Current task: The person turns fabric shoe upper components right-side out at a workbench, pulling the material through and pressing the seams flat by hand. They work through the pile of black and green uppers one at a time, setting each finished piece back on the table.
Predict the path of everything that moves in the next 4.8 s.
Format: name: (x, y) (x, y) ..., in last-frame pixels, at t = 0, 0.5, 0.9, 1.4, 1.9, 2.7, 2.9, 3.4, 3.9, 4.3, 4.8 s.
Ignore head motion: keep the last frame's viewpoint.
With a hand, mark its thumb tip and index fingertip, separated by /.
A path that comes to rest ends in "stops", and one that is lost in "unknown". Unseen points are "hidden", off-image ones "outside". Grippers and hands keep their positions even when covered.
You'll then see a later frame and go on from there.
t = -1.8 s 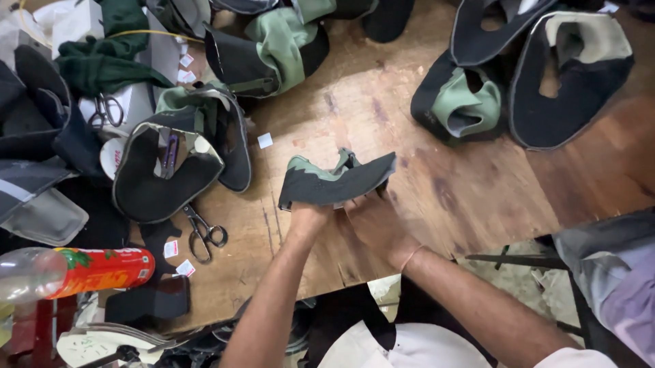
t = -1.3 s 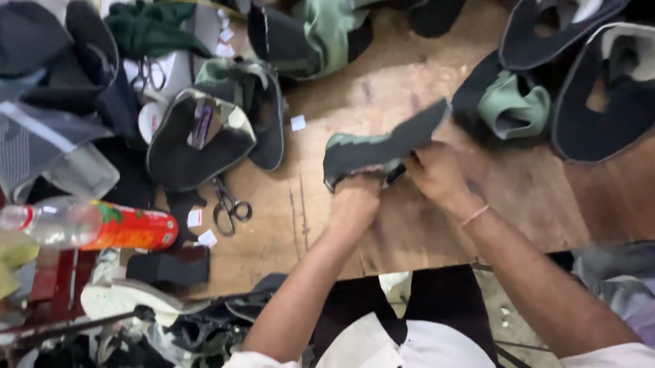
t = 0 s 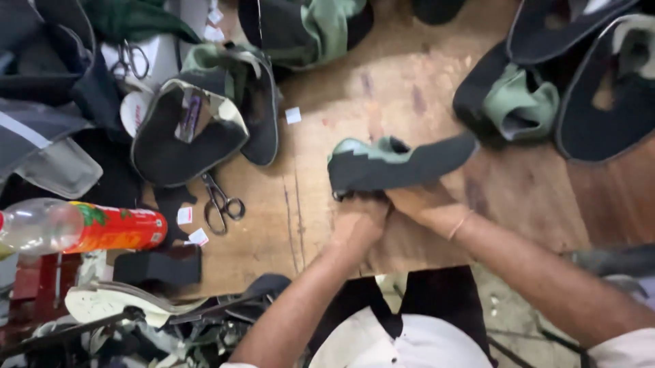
black and green shoe upper: (394, 167) (393, 177) (387, 197) (388, 196) (397, 182) (369, 192) (378, 188) (372, 178) (370, 184) stops
left hand: (384, 211)/(384, 205) (396, 221)/(391, 208) (404, 251)/(388, 209) (339, 210)/(348, 178) (359, 203)/(356, 181) (375, 204)/(380, 176) (390, 190)/(391, 173) (385, 182)/(384, 179) (379, 190)/(378, 191) (387, 205)/(385, 185) (381, 197)/(381, 187)
right hand: (386, 183)/(382, 172) (392, 182)/(385, 171) (386, 205)/(380, 193) (378, 251)/(376, 216) (377, 213)/(386, 181) (420, 209)/(413, 203) (427, 204)/(415, 186) (408, 194)/(409, 185) (407, 194)/(410, 188) (420, 199)/(417, 197) (399, 196)/(410, 194)

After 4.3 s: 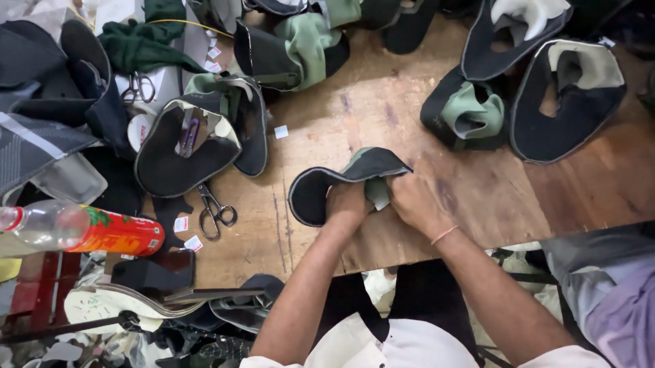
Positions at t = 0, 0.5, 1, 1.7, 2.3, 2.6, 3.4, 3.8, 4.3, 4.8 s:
black and green shoe upper: (350, 178) (349, 179) (353, 187) (351, 189) (344, 192) (339, 201) (340, 198) (343, 196) (361, 199) (362, 192)
left hand: (367, 197)/(365, 180) (361, 190)/(361, 182) (359, 194)/(362, 173) (355, 195)/(366, 175) (364, 214)/(362, 206) (347, 187)/(351, 180) (345, 216)/(353, 198) (363, 236)/(353, 221) (365, 258)/(348, 250) (336, 219)/(329, 199)
right hand: (396, 188)/(393, 188) (376, 186)/(386, 185) (393, 189)/(380, 179) (381, 222)/(378, 200) (368, 219)/(367, 188) (375, 220)/(371, 210) (377, 226)/(365, 202) (375, 238)/(371, 215) (383, 222)/(371, 210) (354, 238)/(359, 200)

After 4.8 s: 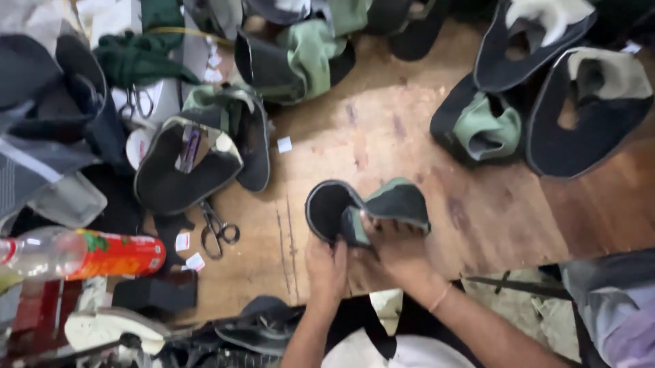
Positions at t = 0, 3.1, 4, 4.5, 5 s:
black and green shoe upper with white lining: (274, 67) (380, 163) (389, 194) (381, 185) (376, 184)
left hand: (340, 237)/(332, 216) (367, 268)/(316, 220) (358, 239)/(355, 200) (350, 226)/(352, 187) (338, 226)/(347, 186)
right hand: (359, 256)/(364, 217) (398, 208)/(390, 194) (393, 207)/(404, 193) (382, 203)/(390, 192) (384, 206)/(394, 201)

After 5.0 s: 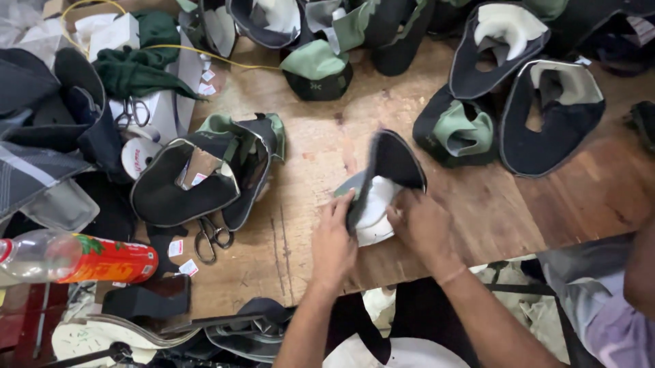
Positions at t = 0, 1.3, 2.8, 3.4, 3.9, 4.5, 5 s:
black and green shoe upper with white lining: (383, 188) (386, 220) (359, 178) (356, 170) (369, 184) (369, 196) (353, 188)
left hand: (345, 230)/(353, 191) (362, 283)/(369, 220) (368, 202)/(367, 199) (361, 194)/(361, 194) (370, 210)/(372, 208) (363, 219)/(361, 213) (364, 222)/(358, 217)
right hand: (388, 210)/(397, 206) (372, 272)/(376, 224) (369, 244)/(371, 224) (366, 240)/(367, 217) (366, 240)/(372, 223) (371, 238)/(372, 224) (363, 240)/(372, 224)

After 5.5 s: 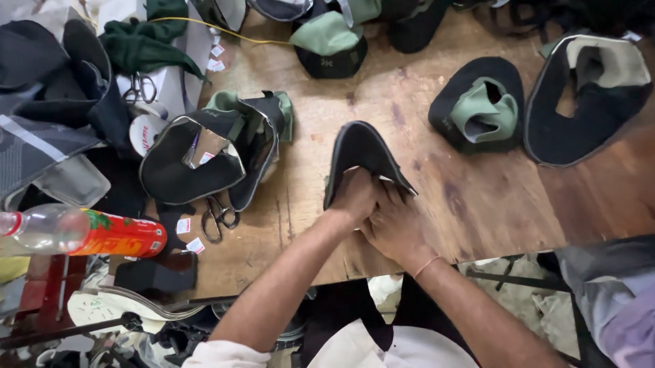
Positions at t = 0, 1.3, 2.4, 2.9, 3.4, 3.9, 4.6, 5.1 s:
black and green shoe upper with white lining: (366, 164) (357, 193) (360, 170) (376, 214) (369, 225) (374, 212) (378, 182) (366, 171)
left hand: (376, 180)/(372, 184) (364, 192)/(374, 193) (365, 217)/(364, 214) (379, 244)/(379, 199) (374, 242)/(376, 200) (381, 237)/(380, 199) (388, 212)/(366, 194) (357, 180)/(359, 173)
right hand: (360, 222)/(369, 194) (351, 236)/(366, 215) (371, 172)/(376, 172) (417, 230)/(422, 223) (374, 237)/(363, 206) (383, 245)/(381, 204) (425, 211)/(433, 208) (381, 197)/(377, 189)

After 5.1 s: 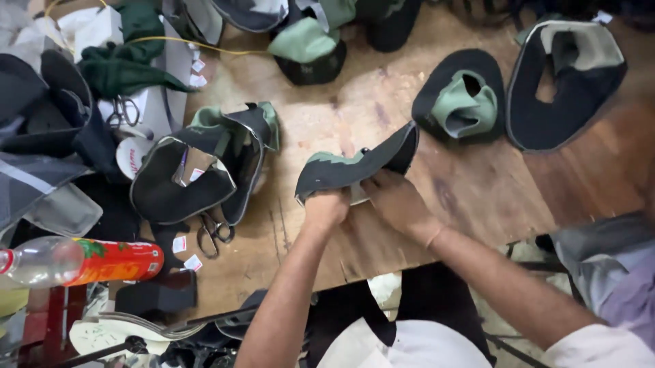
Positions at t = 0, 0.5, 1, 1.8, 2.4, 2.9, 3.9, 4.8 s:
black and green shoe upper with white lining: (356, 170) (361, 175) (353, 167) (359, 181) (356, 170) (375, 172) (375, 177) (392, 217)
left hand: (348, 180)/(350, 172) (344, 178)/(344, 171) (347, 167)/(343, 168) (353, 187)/(351, 182) (358, 200)/(359, 179) (369, 224)/(363, 212) (357, 218)/(355, 195) (406, 215)/(403, 196)
right hand: (374, 194)/(369, 186) (358, 215)/(358, 188) (363, 216)/(349, 192) (369, 224)/(360, 204) (384, 174)/(374, 163) (388, 169)/(379, 160) (361, 239)/(358, 201) (391, 235)/(395, 225)

